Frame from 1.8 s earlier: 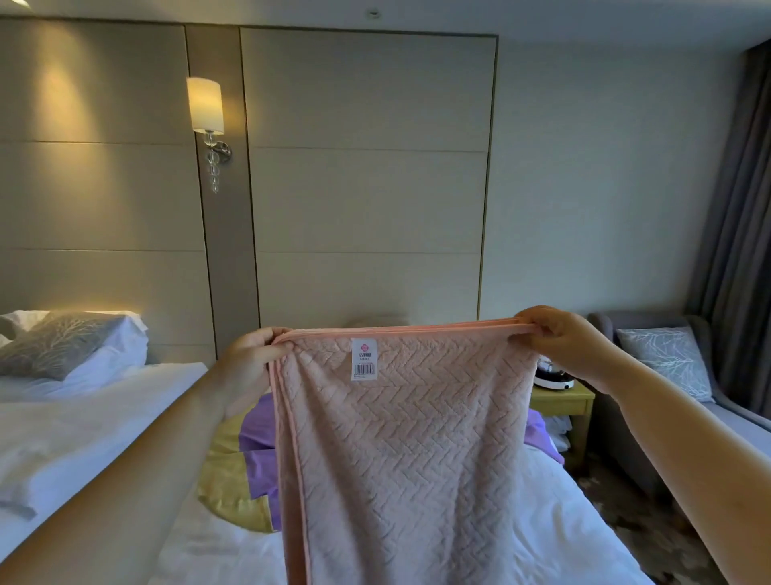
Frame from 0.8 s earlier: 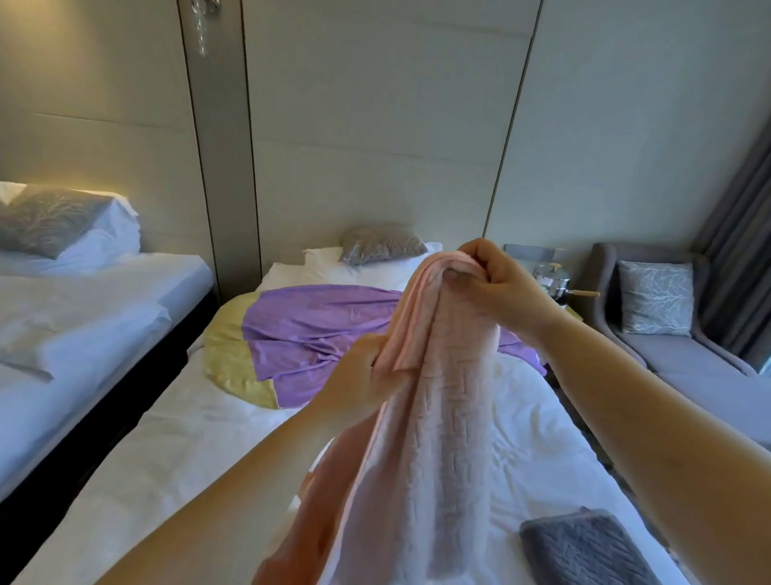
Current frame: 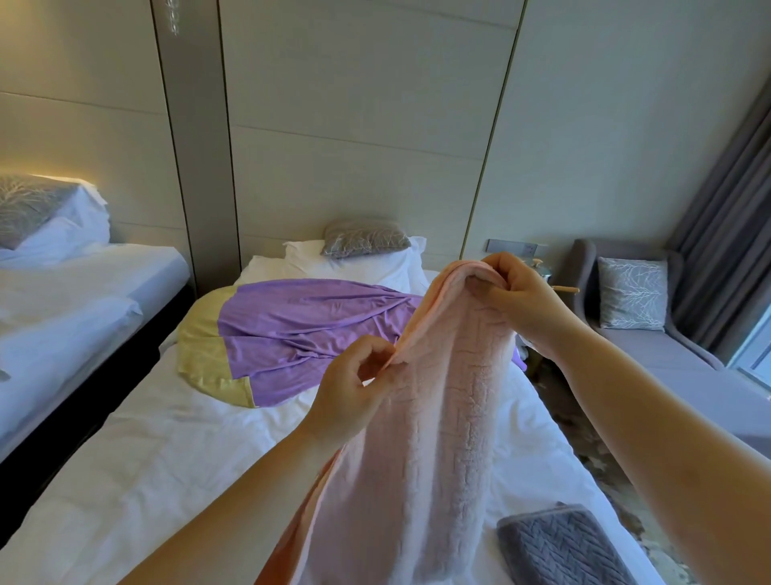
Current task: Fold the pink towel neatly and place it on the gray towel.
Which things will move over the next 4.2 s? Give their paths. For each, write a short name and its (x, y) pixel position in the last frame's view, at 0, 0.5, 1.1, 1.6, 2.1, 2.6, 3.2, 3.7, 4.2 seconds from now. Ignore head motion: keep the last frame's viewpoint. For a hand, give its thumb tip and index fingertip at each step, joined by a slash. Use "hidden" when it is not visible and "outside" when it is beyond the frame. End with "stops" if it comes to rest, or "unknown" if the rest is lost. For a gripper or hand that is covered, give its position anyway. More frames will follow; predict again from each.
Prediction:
pink towel: (416, 440) (432, 433) (460, 439) (459, 441) (447, 445) (448, 447) (451, 453) (463, 447) (439, 475)
left hand: (407, 365)/(402, 361) (409, 357)/(407, 341) (449, 364)/(445, 352) (454, 350)/(455, 330) (470, 316)/(472, 316) (477, 310)/(466, 306) (468, 325)/(469, 313) (460, 401)/(440, 400) (457, 364)/(468, 358)
right hand: (468, 275)/(470, 274) (484, 280)/(479, 273) (535, 288)/(522, 283) (489, 301)/(481, 286) (479, 313)/(476, 300) (481, 308)/(478, 296) (480, 317)/(481, 303) (528, 274)/(523, 266) (435, 360)/(433, 338)

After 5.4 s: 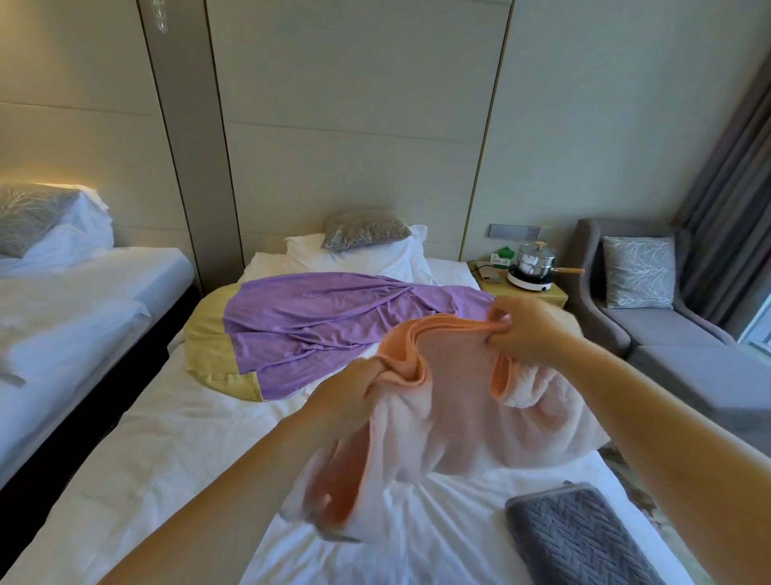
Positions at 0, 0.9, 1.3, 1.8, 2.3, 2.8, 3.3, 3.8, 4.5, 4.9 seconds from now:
pink towel: (446, 410) (457, 422) (472, 425) (488, 426) (477, 425) (433, 401) (411, 399) (399, 418) (447, 415) (453, 406)
left hand: (379, 386)/(399, 371) (368, 373)/(382, 357) (426, 403)/(406, 344) (434, 381)/(439, 362) (406, 385)/(406, 372) (347, 285)/(334, 285) (413, 282)/(414, 230) (355, 373)/(338, 369) (338, 379)/(323, 380) (337, 348)/(326, 357)
right hand: (487, 331)/(488, 324) (467, 316)/(473, 328) (480, 306)/(478, 309) (497, 305)/(493, 313) (499, 301)/(490, 303) (478, 327)/(492, 331) (423, 317)/(424, 274) (435, 283)/(431, 276) (508, 289)/(507, 285) (517, 290)/(519, 285)

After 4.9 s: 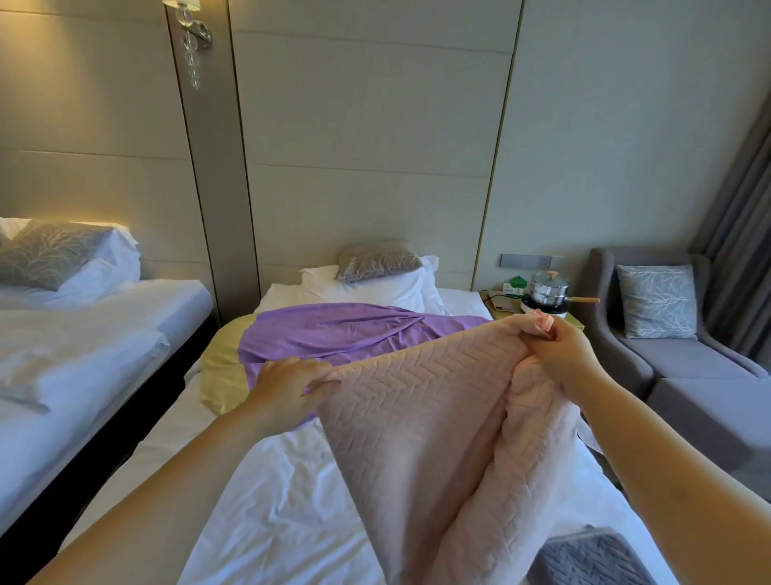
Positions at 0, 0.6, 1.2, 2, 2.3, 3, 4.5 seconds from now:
pink towel: (458, 440) (462, 453) (442, 447) (411, 497) (392, 470) (380, 367) (380, 379)
left hand: (344, 380)/(334, 389) (375, 382)/(358, 376) (384, 369)/(360, 336) (459, 376)/(451, 363) (448, 343)/(436, 347) (335, 202)/(334, 202) (294, 372)/(294, 358)
right hand: (520, 324)/(522, 319) (531, 343)/(533, 335) (472, 337)/(470, 326) (446, 314)/(453, 341) (446, 355)/(447, 350) (535, 296)/(534, 297) (454, 388)/(449, 372)

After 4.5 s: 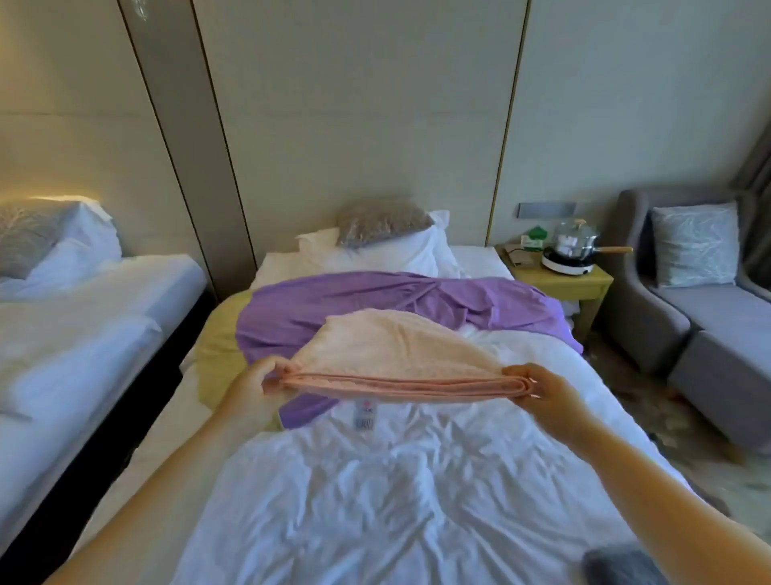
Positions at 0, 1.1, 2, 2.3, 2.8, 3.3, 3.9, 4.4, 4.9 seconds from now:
pink towel: (398, 358) (402, 563) outside outside outside (399, 583) (402, 577) stops
left hand: (298, 394)/(295, 377) outside outside outside (352, 497)/(341, 481) (333, 410)/(331, 415) (325, 401)/(310, 398) (355, 437)/(344, 422) (348, 551)/(331, 526)
right hand: (510, 399)/(503, 379) outside outside/(460, 579) (454, 583)/(459, 556) (432, 485)/(436, 474) (422, 411)/(426, 417) (421, 398)/(425, 387) (438, 427)/(449, 409) (464, 544)/(476, 516)

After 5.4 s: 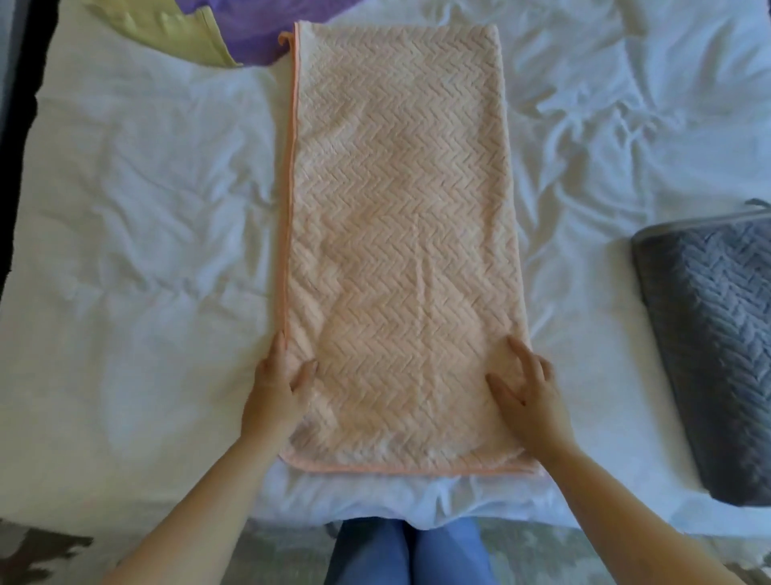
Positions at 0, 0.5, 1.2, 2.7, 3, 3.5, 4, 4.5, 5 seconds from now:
pink towel: (404, 247) (408, 230) (404, 192) (399, 161) (409, 196) (413, 165) (407, 163) stops
left hand: (315, 362)/(280, 324) (251, 354)/(271, 351) (294, 154)/(288, 174) (303, 272)/(323, 220) (297, 291)/(309, 259) (271, 59)/(295, 110) (294, 142)/(296, 156) (369, 135)/(360, 94) (377, 143)/(346, 107)
right hand: (490, 377)/(509, 338) (548, 362)/(537, 352) (511, 147)/(511, 167) (491, 269)/(482, 222) (528, 294)/(510, 276) (554, 84)/(532, 113) (510, 133)/(512, 140) (449, 116)/(467, 66) (454, 134)/(470, 99)

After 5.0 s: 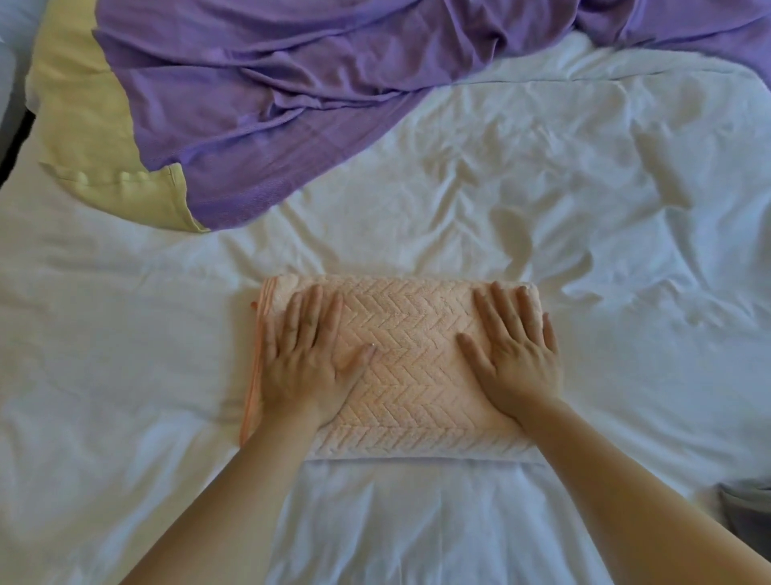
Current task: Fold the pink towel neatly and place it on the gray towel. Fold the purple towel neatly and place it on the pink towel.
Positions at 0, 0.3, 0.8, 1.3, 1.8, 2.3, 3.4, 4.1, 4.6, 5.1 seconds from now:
pink towel: (400, 368) (400, 368) (417, 429) outside outside outside outside stops
left hand: (365, 344)/(329, 291) (310, 363)/(239, 322) (273, 396)/(255, 400) (682, 532)/(604, 482) outside outside outside outside outside (567, 372)/(550, 324)
right hand: (464, 332)/(483, 286) (490, 340)/(547, 295) (582, 431)/(592, 422) outside outside outside outside outside outside outside

